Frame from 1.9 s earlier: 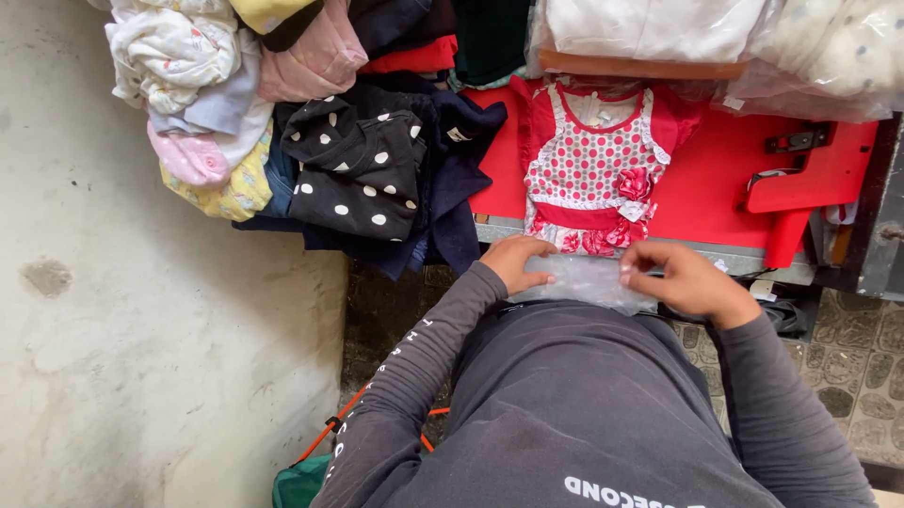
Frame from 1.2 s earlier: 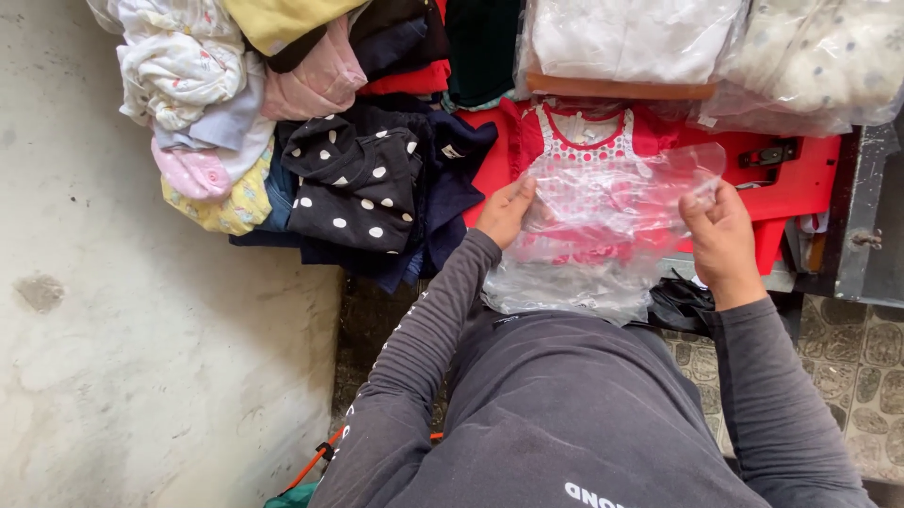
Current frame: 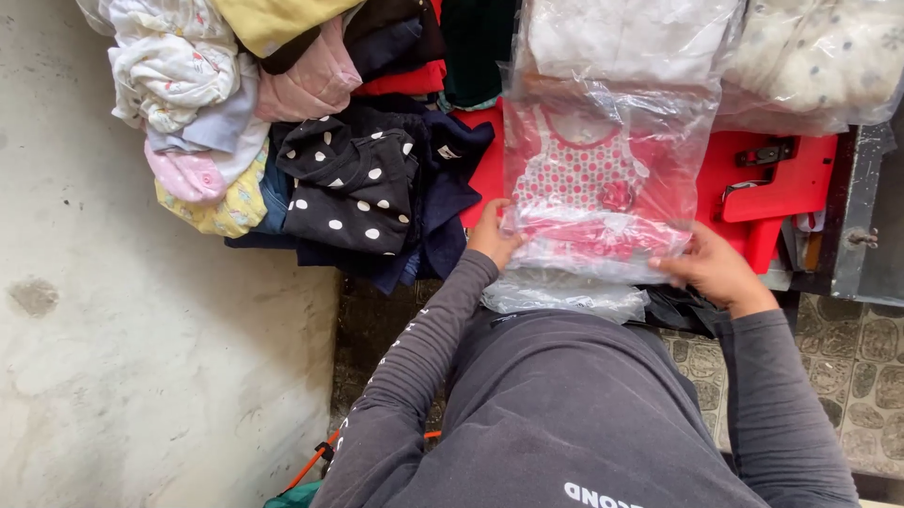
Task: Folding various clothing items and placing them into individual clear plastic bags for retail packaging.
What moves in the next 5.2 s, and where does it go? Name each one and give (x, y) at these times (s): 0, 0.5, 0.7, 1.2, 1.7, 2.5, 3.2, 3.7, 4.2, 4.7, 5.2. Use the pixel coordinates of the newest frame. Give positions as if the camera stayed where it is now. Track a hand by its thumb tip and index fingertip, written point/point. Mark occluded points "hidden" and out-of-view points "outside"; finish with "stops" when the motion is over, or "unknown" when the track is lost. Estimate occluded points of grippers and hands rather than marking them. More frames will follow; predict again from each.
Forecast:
red and white floral baby dress: (579, 183) (579, 183) (579, 183) (579, 183) (579, 183) (661, 186) (698, 201) (753, 213) (650, 231) (627, 239) (616, 224)
clear plastic bag: (602, 183) (577, 188) (583, 191) (589, 179) (633, 175) (581, 125) (596, 161) (594, 162) (562, 157) (570, 160) (563, 158)
left hand: (530, 240)/(511, 204) (491, 231)/(470, 197) (506, 257)/(491, 209) (517, 137)/(486, 119) (475, 194)/(444, 114) (498, 197)/(506, 180) (588, 261)/(593, 265) (568, 226)/(559, 233) (573, 210)/(578, 210) (571, 252)/(611, 241) (568, 249)/(595, 203)
right hand: (653, 259)/(657, 223) (712, 229)/(706, 246) (653, 270)/(656, 262) (668, 169)/(674, 160) (753, 164)/(767, 171) (681, 199)/(700, 141) (663, 189)/(697, 179) (739, 225)/(761, 198) (660, 270)/(659, 248) (633, 253)/(640, 241) (609, 243)/(604, 212)

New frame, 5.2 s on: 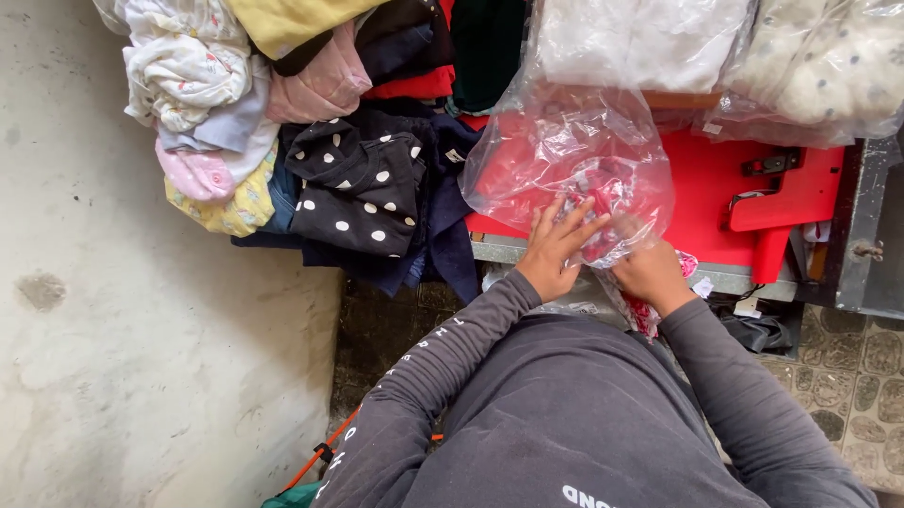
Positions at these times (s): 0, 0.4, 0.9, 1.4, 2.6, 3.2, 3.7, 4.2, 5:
red and white floral baby dress: (621, 233) (621, 232) (600, 213) (606, 206) (599, 238) (599, 244) (597, 235) (598, 227) (633, 179)
clear plastic bag: (571, 167) (583, 165) (567, 160) (570, 162) (628, 185) (625, 197) (619, 196) (624, 213) (636, 186)
left hand: (573, 257)/(602, 212) (539, 219)/(485, 200) (568, 242)/(530, 194) (584, 245)/(574, 213) (538, 227)/(532, 204) (532, 246)/(523, 248) (558, 250)/(544, 224) (552, 244)/(542, 233) (548, 278)/(560, 234)
right hand: (614, 252)/(610, 221) (645, 237)/(641, 209) (591, 241)/(591, 224) (593, 242)/(604, 210) (660, 271)/(672, 249) (652, 271)/(657, 250) (629, 287)/(649, 253) (635, 286)/(662, 273) (575, 225)/(585, 202)

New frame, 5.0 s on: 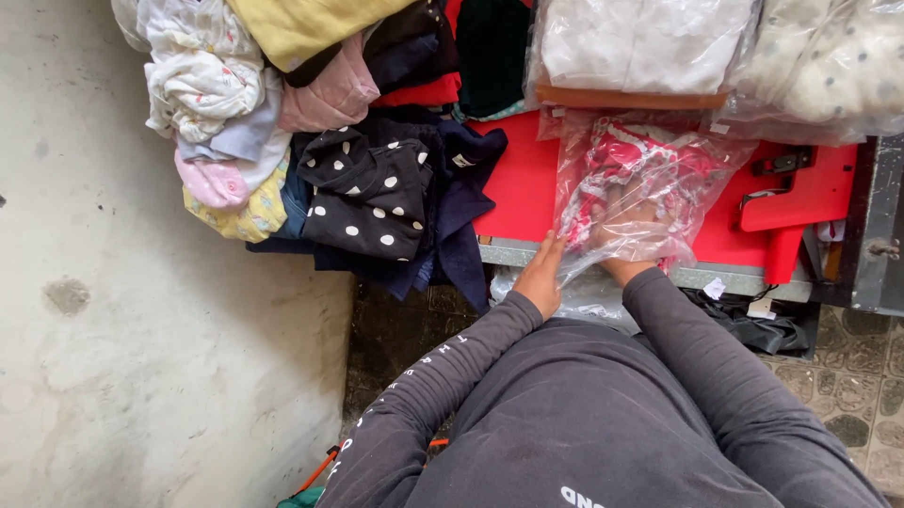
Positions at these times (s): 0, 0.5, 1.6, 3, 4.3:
red and white floral baby dress: (636, 183) (623, 191) (614, 191) (613, 184) (619, 203)
clear plastic bag: (638, 190) (634, 201) (624, 205) (616, 196) (623, 215)
left hand: (553, 285)/(564, 240) (557, 277)/(576, 236) (573, 278)/(579, 231) (587, 212)/(576, 170) (630, 291)/(619, 211)
right hand: (578, 231)/(589, 208) (635, 271)/(640, 254) (672, 281)/(701, 275) (601, 255)/(607, 216) (628, 255)/(646, 235)

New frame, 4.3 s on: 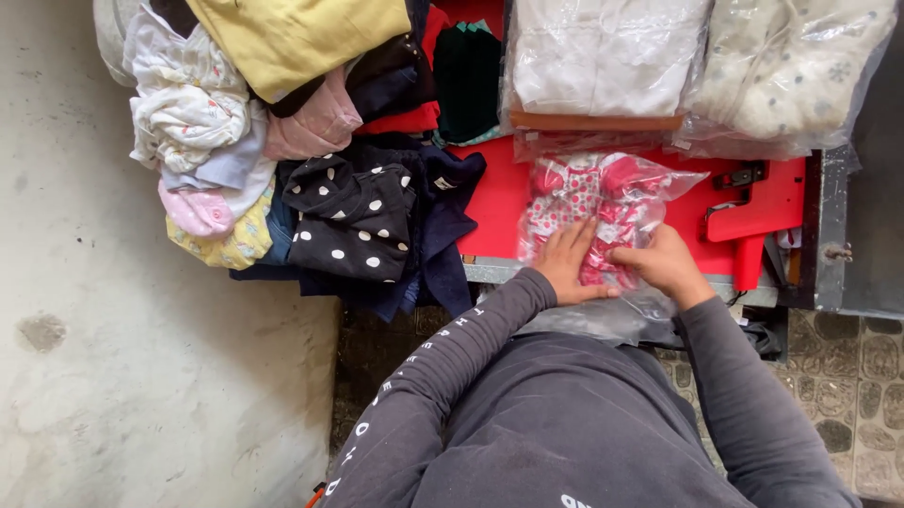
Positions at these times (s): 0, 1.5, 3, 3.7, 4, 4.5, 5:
red and white floral baby dress: (596, 212) (583, 201) stops
clear plastic bag: (600, 223) (583, 207) (581, 212) (577, 204) stops
left hand: (611, 295)/(597, 219) (562, 278)/(554, 251) (494, 288)/(522, 285) (519, 257)/(521, 257) (506, 248)/(516, 245) (497, 235)/(507, 243) (496, 238)/(503, 247)
right hand: (607, 260)/(623, 241) (610, 279)/(623, 253) (660, 310)/(633, 284) (651, 270)/(652, 271) (641, 284)/(641, 277) (637, 318)/(625, 265) (633, 317)/(626, 271)

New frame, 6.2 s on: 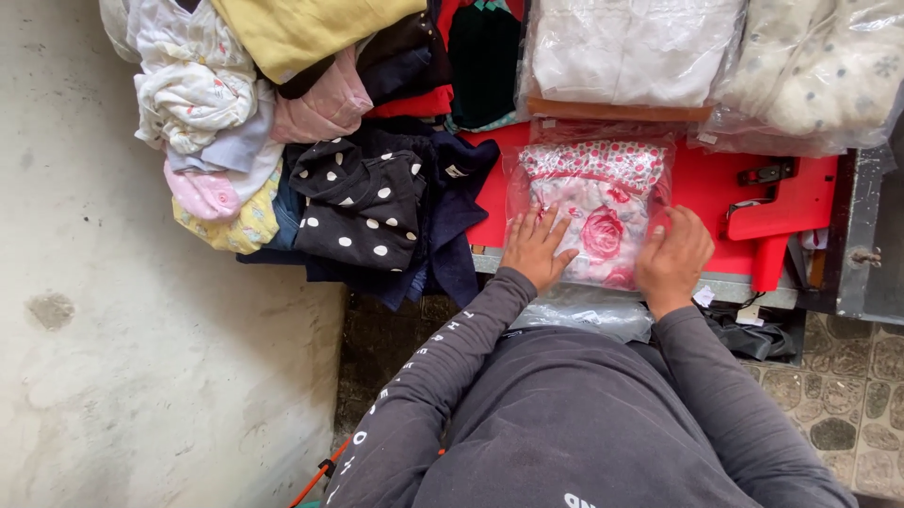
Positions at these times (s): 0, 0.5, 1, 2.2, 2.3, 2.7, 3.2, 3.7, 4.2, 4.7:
red and white floral baby dress: (593, 206) (591, 209) (590, 206) (617, 197) (618, 195) (620, 197) (615, 195) (602, 196) stops
clear plastic bag: (590, 206) (588, 209) (588, 206) (621, 196) (623, 194) (625, 196) (620, 193) (608, 196) stops
red price label gun: (790, 202) (790, 202) (790, 202) (790, 202) (790, 202) (790, 202) (790, 202) (790, 202) (776, 214) (645, 269)
left hand: (578, 250)/(568, 217) (569, 223)/(561, 188) (566, 218)/(558, 185) (569, 241)/(544, 229) (569, 231)/(555, 227) (543, 224)/(532, 215) (535, 218)/(530, 216) (575, 233)/(542, 193) (594, 254)/(581, 206) (564, 202)/(591, 215)
right hand: (655, 229)/(665, 209) (595, 219)/(601, 186) (630, 236)/(658, 190) (656, 235)/(691, 226) (652, 234)/(677, 226) (669, 233)/(667, 227) (665, 223)/(661, 229) (742, 257)/(782, 227) (738, 267)/(773, 254) (630, 302)/(644, 280)

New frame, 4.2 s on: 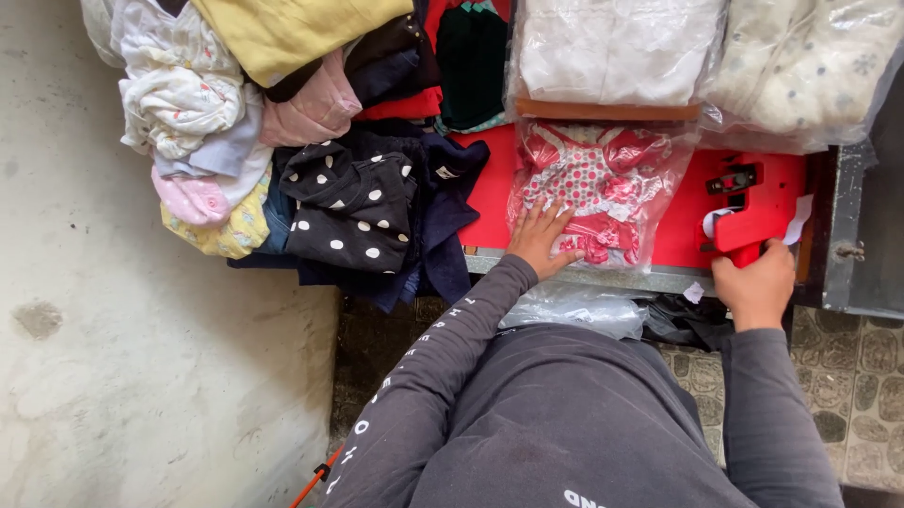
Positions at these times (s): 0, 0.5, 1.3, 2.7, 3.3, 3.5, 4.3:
red and white floral baby dress: (590, 193) (590, 193) (590, 193) (586, 190) (584, 197) (581, 198) (632, 27)
clear plastic bag: (596, 193) (596, 193) (596, 193) (595, 190) (590, 194) (586, 195) (636, 29)
red price label gun: (760, 206) (632, 264) (746, 215) (738, 210) stops
left hand: (583, 249)/(570, 203) (552, 199)/(579, 211) (530, 248)/(533, 244) (528, 248)/(515, 227) (543, 233)/(531, 231) (560, 243)/(528, 223) (556, 90)/(524, 56)
right hand: (725, 260)/(758, 246) (620, 297)/(632, 275) (722, 261)/(760, 256) (604, 244)/(658, 213) (614, 233)/(631, 206) (582, 241)/(618, 208) (598, 67)/(635, 7)

